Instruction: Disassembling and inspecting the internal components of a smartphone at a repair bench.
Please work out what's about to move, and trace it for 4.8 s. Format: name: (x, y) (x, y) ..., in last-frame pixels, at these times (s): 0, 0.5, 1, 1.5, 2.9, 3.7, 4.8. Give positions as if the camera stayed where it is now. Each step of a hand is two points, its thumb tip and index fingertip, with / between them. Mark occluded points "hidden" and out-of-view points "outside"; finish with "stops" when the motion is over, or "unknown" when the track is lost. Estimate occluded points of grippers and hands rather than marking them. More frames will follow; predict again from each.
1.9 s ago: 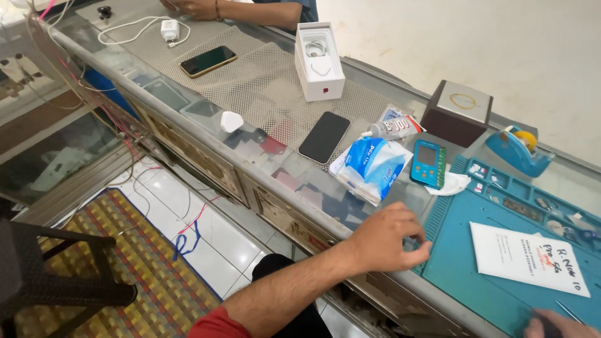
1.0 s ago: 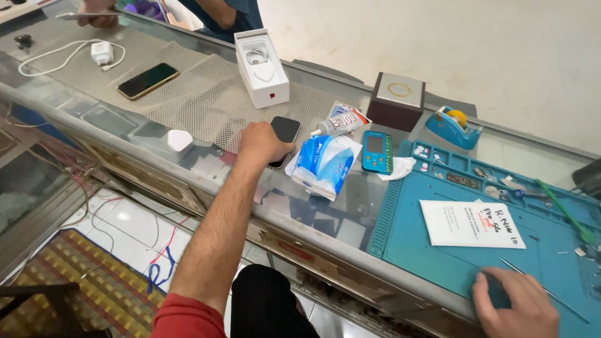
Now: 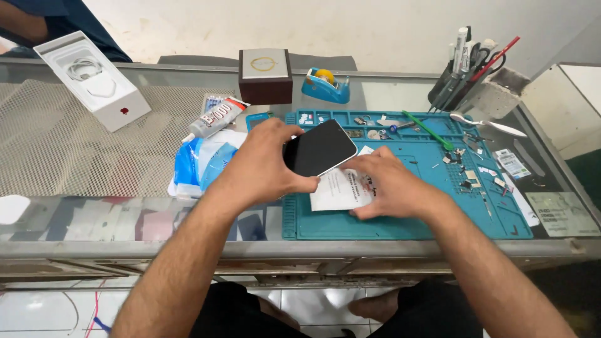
black smartphone with silver-white frame: (317, 150) (343, 191) (342, 193) (339, 194) (336, 194) (336, 194) (343, 193)
white packet with handwritten label: (349, 188) (349, 200) stops
left hand: (324, 181)/(299, 135) (338, 216)/(340, 171) (335, 212)/(330, 175) (339, 188)/(329, 171) (334, 178)/(326, 172) (335, 180)/(326, 173) (333, 214)/(330, 176)
right hand: (355, 214)/(343, 169) (387, 192)/(382, 175) (367, 203)/(371, 178) (391, 185)/(380, 174) (395, 184)/(383, 177) (396, 182)/(384, 186) (418, 172)/(404, 178)

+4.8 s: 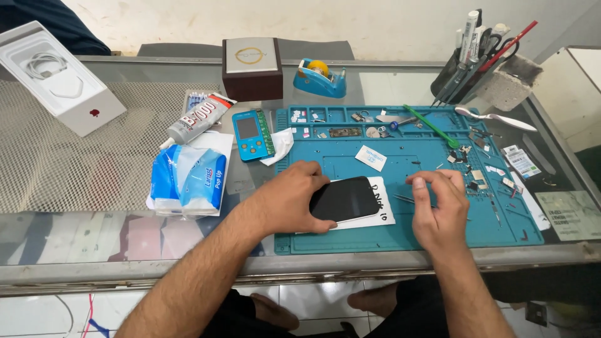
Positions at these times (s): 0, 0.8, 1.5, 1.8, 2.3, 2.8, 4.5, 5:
black smartphone with silver-white frame: (340, 201) (340, 200) (180, 138) (105, 153) (115, 160) stops
left hand: (329, 227)/(325, 183) (337, 232)/(326, 184) (188, 181)/(158, 136) (117, 169)/(95, 162) (129, 172)/(104, 176) (136, 167)/(104, 179) (136, 110)/(148, 122) (175, 130)/(175, 130)
right hand: (423, 178)/(407, 184) (417, 183)/(407, 184) (421, 192)/(412, 189) (416, 192)/(403, 187) (412, 189)/(401, 186) (411, 189)/(402, 185) unknown

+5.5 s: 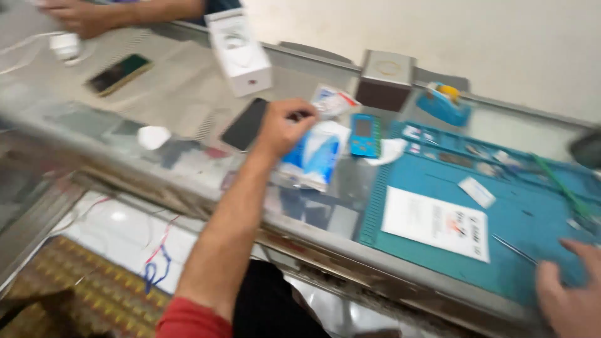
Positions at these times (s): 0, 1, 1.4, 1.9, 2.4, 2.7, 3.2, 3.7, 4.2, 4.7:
white packet with handwritten label: (436, 223) (436, 223) (450, 229) (448, 229) (473, 228) (466, 221) (465, 223) (458, 223) (461, 226) (460, 227)
metal tweezers: (521, 253) (590, 260) (592, 266) (600, 267) (576, 281) (557, 282) outside (586, 283) (575, 277) (584, 279)
left hand: (315, 120)/(317, 119) (433, 173)/(426, 173) (477, 231)/(482, 208) (458, 250)/(477, 206) (493, 246)/(535, 220) (494, 250)/(499, 247) (481, 267)/(505, 217) (470, 252)/(491, 211) (478, 240)/(489, 200) (454, 171)/(450, 159)
right hand: (554, 264)/(561, 243) (581, 275)/(573, 265) (573, 271)/(569, 264) (585, 274)/(580, 267) (545, 277)/(551, 273) (530, 279)/(542, 279) (559, 260)/(557, 254) (547, 263)/(551, 255) (550, 263)/(546, 255) (560, 259)/(558, 255)

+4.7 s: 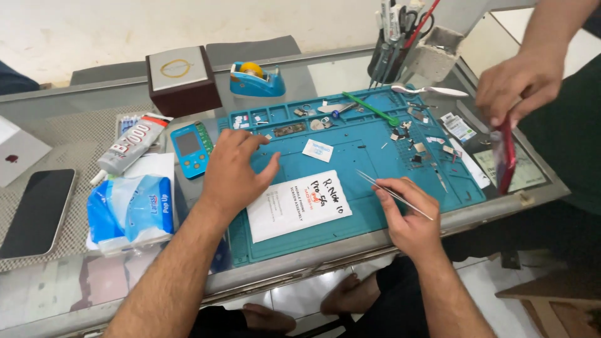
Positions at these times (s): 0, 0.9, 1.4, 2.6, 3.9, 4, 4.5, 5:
metal tweezers: (395, 195) (367, 174) stops
red and purple smartphone: (506, 155) (472, 201) (420, 191) (329, 154) (307, 160) stops
left hand: (275, 153)/(267, 143) (463, 223)/(467, 197) (393, 207)/(412, 187) (320, 138)/(299, 110) (314, 146)/(281, 105) (313, 147)/(282, 105) (313, 149)/(284, 106) (313, 151)/(285, 110)
right hand: (378, 187)/(375, 184) (497, 210)/(509, 171) (451, 190)/(455, 174) (344, 183)/(352, 163) (311, 192)/(329, 154) (310, 193)/(326, 156) (310, 194)/(323, 161) (309, 196)/(321, 162)

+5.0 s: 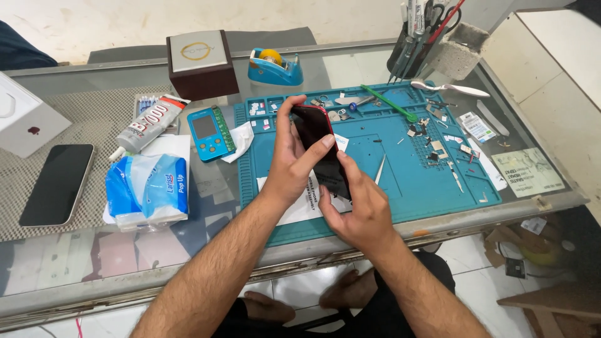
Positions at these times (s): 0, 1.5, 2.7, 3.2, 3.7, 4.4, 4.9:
red and purple smartphone: (322, 151) (320, 155) (349, 159) (342, 185) (333, 180) (303, 175) (297, 177)
left hand: (331, 139)/(305, 96) (335, 144)/(306, 96) (342, 166)/(351, 147) (317, 184)/(329, 175) (316, 187)/(321, 165) (291, 181)/(299, 161) (284, 183)/(296, 176)
right hand: (324, 185)/(339, 151) (330, 187)/(342, 157) (355, 165)/(354, 152) (348, 190)/(347, 176) (353, 186)/(346, 180) (321, 177)/(312, 171) (304, 180)/(294, 174)

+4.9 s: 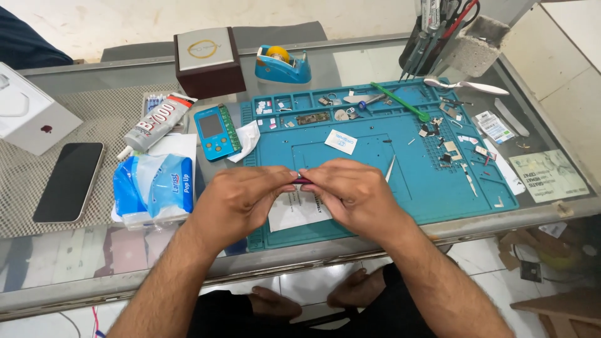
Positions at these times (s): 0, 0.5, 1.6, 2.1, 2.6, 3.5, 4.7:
red and purple smartphone: (300, 179) (293, 183) (297, 178) (312, 185) (323, 172) (333, 181) (319, 184)
left hand: (288, 185)/(300, 178) (288, 188)/(294, 176) (286, 190)/(290, 169) (303, 192)/(313, 181) (303, 185)/(311, 169) (322, 179)/(331, 175) (308, 188)/(313, 178)
right hand: (308, 183)/(298, 177) (299, 187)/(288, 178) (317, 177)/(309, 168) (321, 185)/(309, 183) (336, 175)/(329, 164) (340, 182)/(331, 168) (331, 186)/(323, 178)

